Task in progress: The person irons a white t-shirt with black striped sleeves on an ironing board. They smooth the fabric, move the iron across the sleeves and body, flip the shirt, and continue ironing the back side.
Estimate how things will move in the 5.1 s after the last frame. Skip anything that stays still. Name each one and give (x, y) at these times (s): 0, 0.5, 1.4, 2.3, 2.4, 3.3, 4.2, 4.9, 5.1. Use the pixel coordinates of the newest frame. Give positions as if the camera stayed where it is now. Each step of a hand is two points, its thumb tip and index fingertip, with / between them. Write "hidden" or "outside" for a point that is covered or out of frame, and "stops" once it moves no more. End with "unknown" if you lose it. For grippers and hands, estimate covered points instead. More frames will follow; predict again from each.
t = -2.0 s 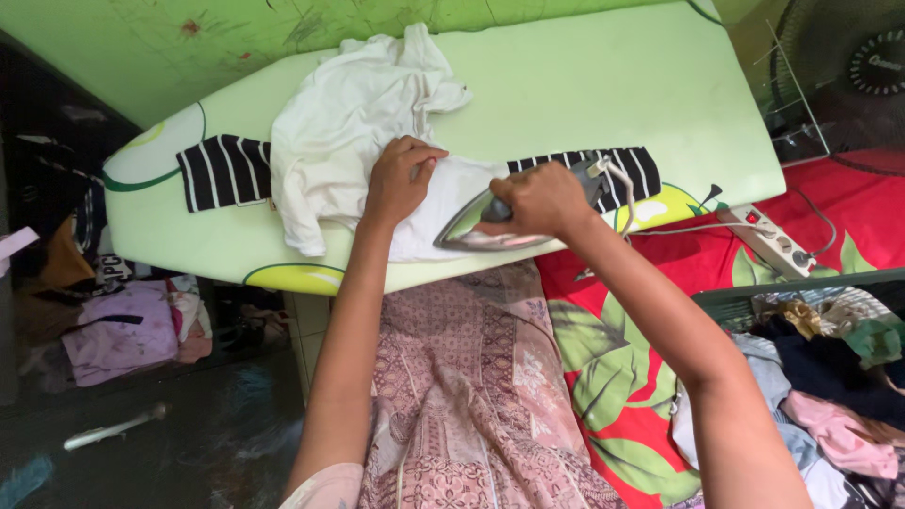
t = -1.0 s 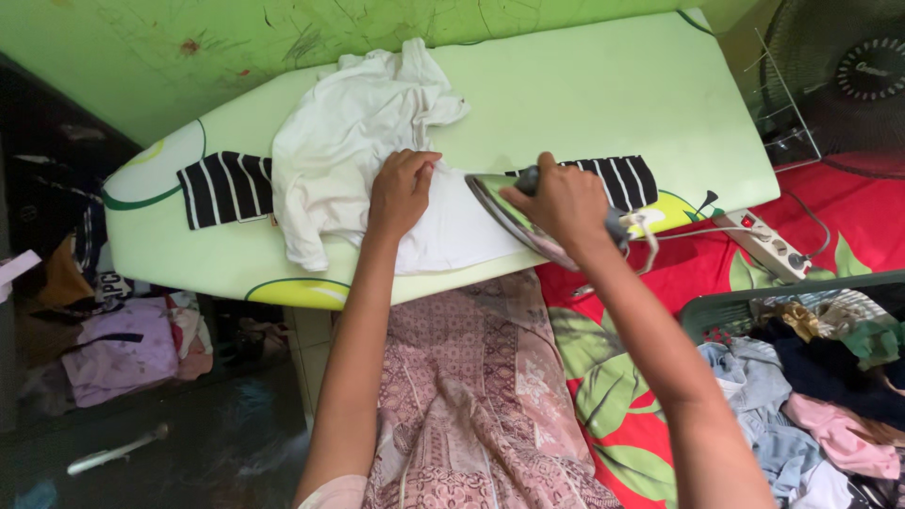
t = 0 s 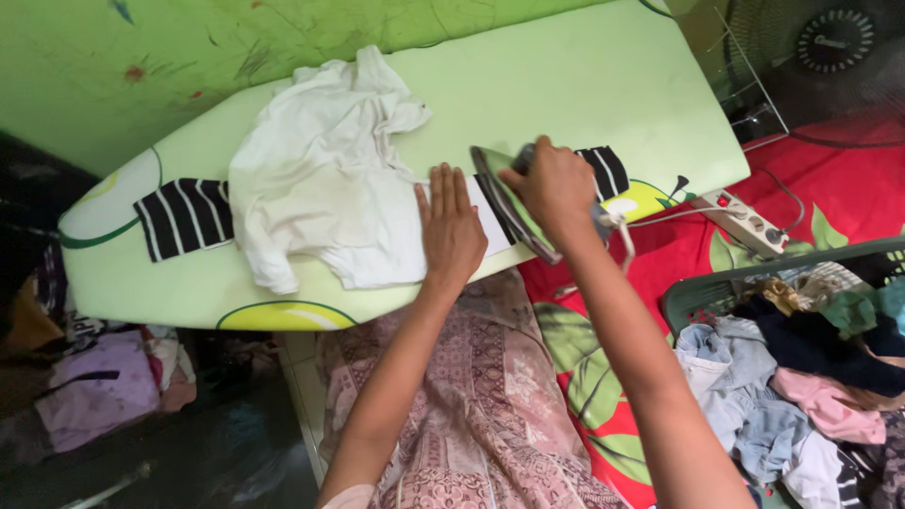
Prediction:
dark grey corded iron: (534, 202) (603, 173) (633, 162) (619, 147) (604, 157) (596, 174) (597, 212) (521, 208) (548, 190)
left hand: (475, 207)/(456, 170) (489, 204)/(454, 168) (486, 205)/(457, 169) (480, 207)/(457, 169) (479, 205)/(457, 169) (477, 207)/(459, 169) (477, 206)/(458, 168) (469, 202)/(454, 169) (503, 223)/(483, 180)
right hand: (501, 173)/(542, 160) (576, 140)/(620, 128) (594, 136)/(637, 130) (573, 134)/(608, 127) (561, 149)/(592, 143) (553, 169)/(582, 159) (565, 175)/(610, 174) (492, 183)/(526, 160) (519, 162)/(554, 143)

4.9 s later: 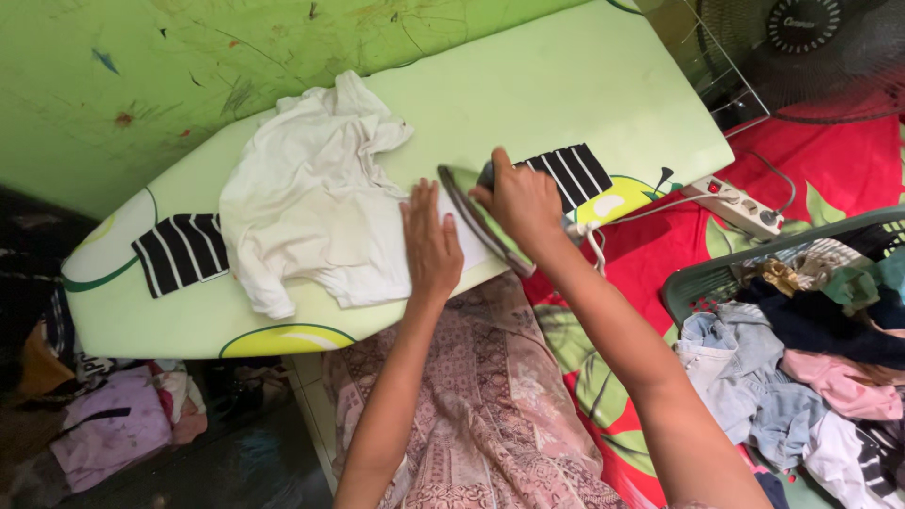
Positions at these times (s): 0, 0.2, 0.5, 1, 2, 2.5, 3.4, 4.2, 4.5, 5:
dark grey corded iron: (502, 215) (527, 195) (586, 171) (615, 121) (615, 121) (615, 121) (592, 159) (538, 166) (528, 177) (528, 188)
white t-shirt with black striped sleeves: (317, 201) (317, 201) (317, 201) (317, 201) (301, 288) (327, 254) (335, 253) (337, 260) stops
left hand: (449, 214)/(431, 182) (486, 231)/(463, 191) (504, 249)/(493, 199) (401, 281)/(413, 229) (263, 232)/(261, 223) (331, 158)/(318, 159) (347, 156)/(328, 163) (345, 157)/(325, 170) (344, 158)/(324, 171) (347, 158)/(326, 163)
right hand: (471, 194)/(501, 167) (495, 170)/(528, 148) (556, 142)/(590, 124) (543, 162)/(538, 117) (562, 166)/(564, 152) (590, 164)/(578, 150) (545, 156)/(581, 126) (489, 166)/(524, 148) (487, 181)/(517, 155) (481, 189)/(514, 167)

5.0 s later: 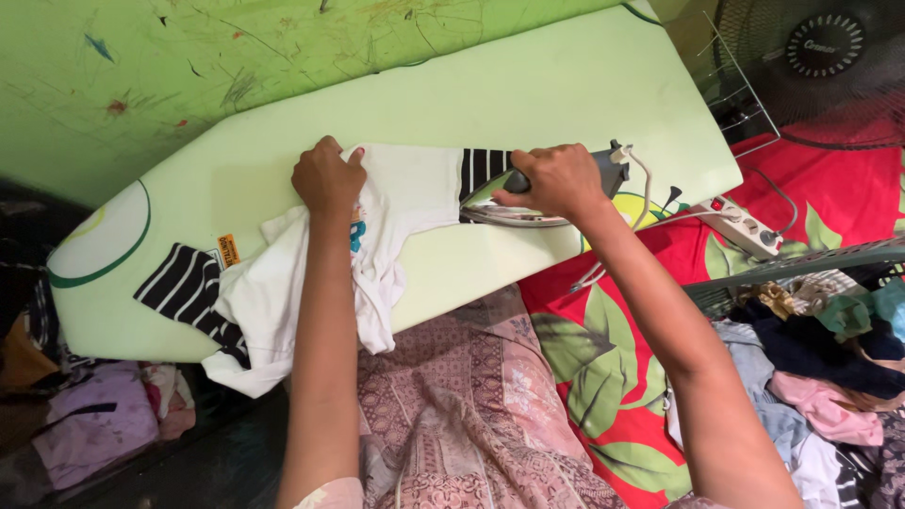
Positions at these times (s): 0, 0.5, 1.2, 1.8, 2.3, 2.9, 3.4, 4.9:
dark grey corded iron: (544, 192) (544, 186) (472, 203) (473, 183) (443, 188) (427, 209) (430, 224) (435, 208)
right hand: (498, 192)/(532, 171) (503, 160)/(538, 147) (436, 177)/(469, 149) (444, 153)/(474, 134) (414, 161)/(441, 139) (396, 181)/(425, 158) (400, 198)/(427, 168) (405, 178)/(429, 155)

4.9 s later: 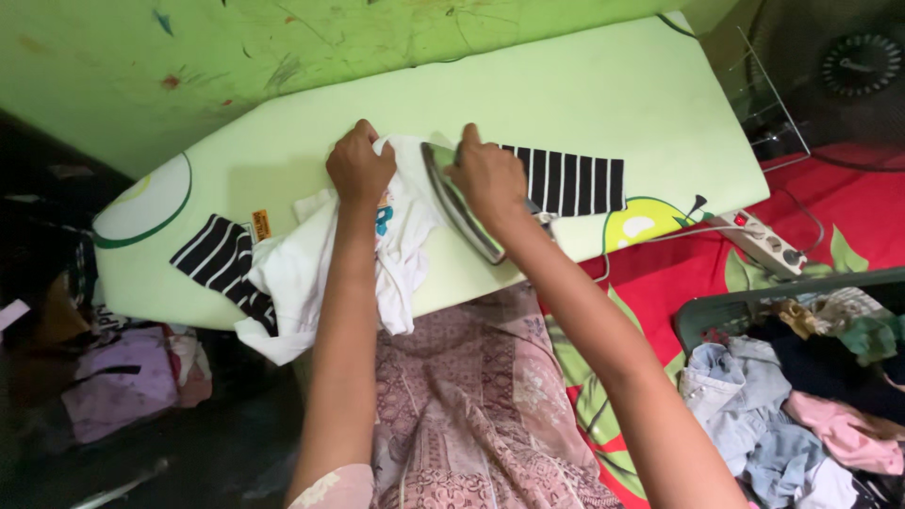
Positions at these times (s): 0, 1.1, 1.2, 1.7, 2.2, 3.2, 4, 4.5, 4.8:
dark grey corded iron: (478, 201) (683, 144) (714, 124) (740, 130) (741, 137) stops
white t-shirt with black striped sleeves: (373, 246) (363, 243) (363, 243) (363, 243) (363, 242) (384, 92) (408, 136) (401, 25) (444, 150)
left hand: (387, 143)/(372, 140) (532, 186)/(512, 146) (530, 186)/(511, 147) (516, 184)/(505, 154) (367, 247)/(349, 230) (226, 120)/(220, 84) (246, 191)/(253, 170) (212, 101)/(140, 22) (356, 255)/(329, 234)
right hand: (447, 171)/(473, 150) (652, 112)/(698, 95) (691, 92)/(735, 86) (803, 131)/(778, 129) (489, 194)/(485, 194) unknown

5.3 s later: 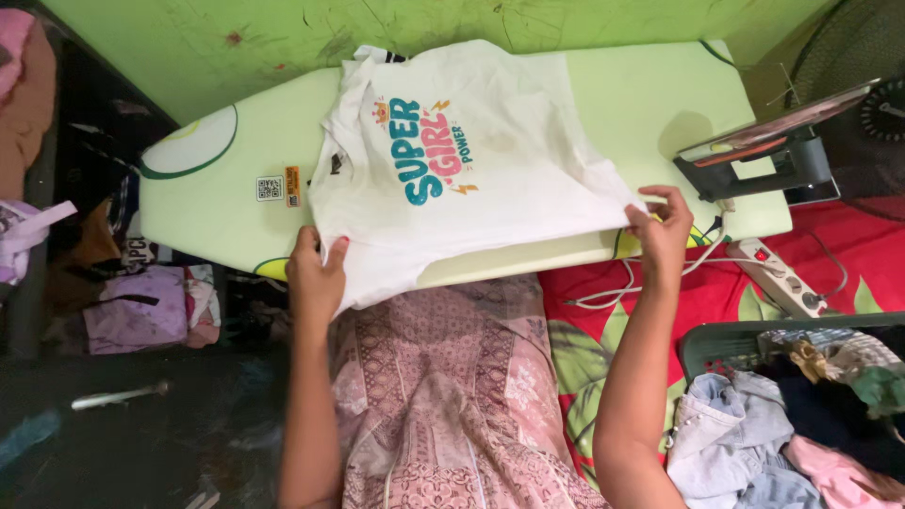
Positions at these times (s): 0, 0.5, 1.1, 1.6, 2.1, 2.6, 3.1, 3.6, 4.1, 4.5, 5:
white t-shirt with black striped sleeves: (460, 158) (460, 176) (467, 190) (449, 186) (446, 181) (441, 176) (457, 170) (461, 163) (460, 166) (452, 168) (461, 169)
left hand: (345, 239)/(327, 233) (352, 177)/(297, 166) (387, 74)/(382, 61) (328, 46)/(286, 46) (323, 89)/(310, 86) (314, 131)/(283, 120) (565, 136)/(587, 119) (586, 140)/(598, 145) (585, 138)/(604, 140) (570, 175)/(592, 167) (588, 150)/(593, 149)
right hand: (627, 209)/(639, 191) (593, 170)/(604, 171) (554, 102)/(567, 85) (571, 71)/(578, 71) (577, 66)/(582, 61) (505, 156)/(522, 117) (611, 198)/(627, 191) (619, 203)/(626, 194) (619, 223)/(635, 225) (613, 231)/(633, 230) (615, 238)/(629, 237)

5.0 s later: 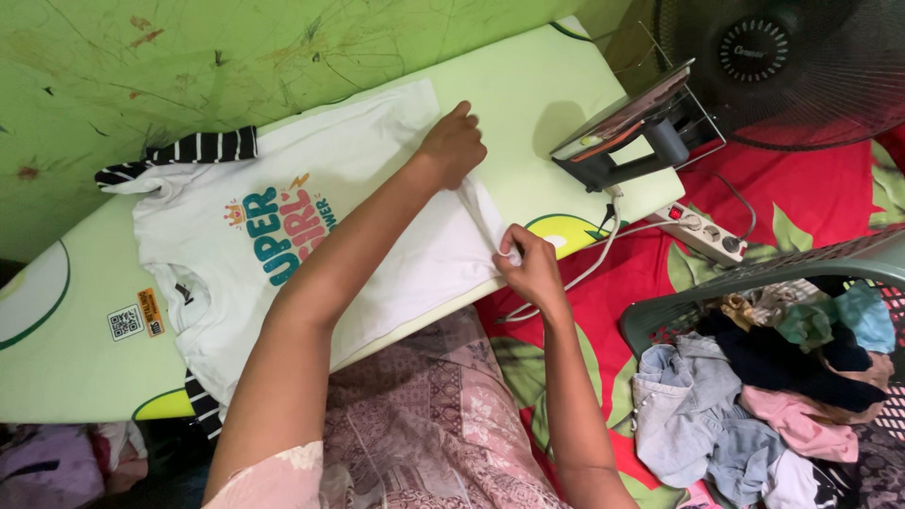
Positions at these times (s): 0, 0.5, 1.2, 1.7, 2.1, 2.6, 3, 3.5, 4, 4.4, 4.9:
dark grey corded iron: (625, 136) (625, 136) (625, 136) (625, 136) (625, 136) (625, 136) (625, 136) (389, 197) (295, 316) (296, 322) (281, 328)
white t-shirt with black striped sleeves: (314, 236) (316, 240) (326, 235) (320, 233) (316, 220) (316, 220) (316, 220) (316, 220) (318, 223) (285, 258) (291, 240)
left hand: (453, 168)/(459, 164) (451, 131)/(461, 122) (443, 106)/(428, 82) (417, 88)/(426, 75) (432, 145)/(431, 109) (395, 217)/(363, 183) (324, 245)/(302, 227) (192, 269)/(140, 267) (220, 310)/(170, 296) (100, 375)/(79, 371) (201, 278)/(177, 280)
right hand: (497, 256)/(510, 252) (516, 253)/(529, 254) (494, 228)/(518, 220) (501, 232)/(516, 224) (470, 215)/(467, 177) (505, 168)/(520, 150) (607, 139)/(644, 130) (371, 187)/(399, 151) (260, 316)/(281, 268) (265, 325)/(278, 278) (257, 334)/(265, 282)

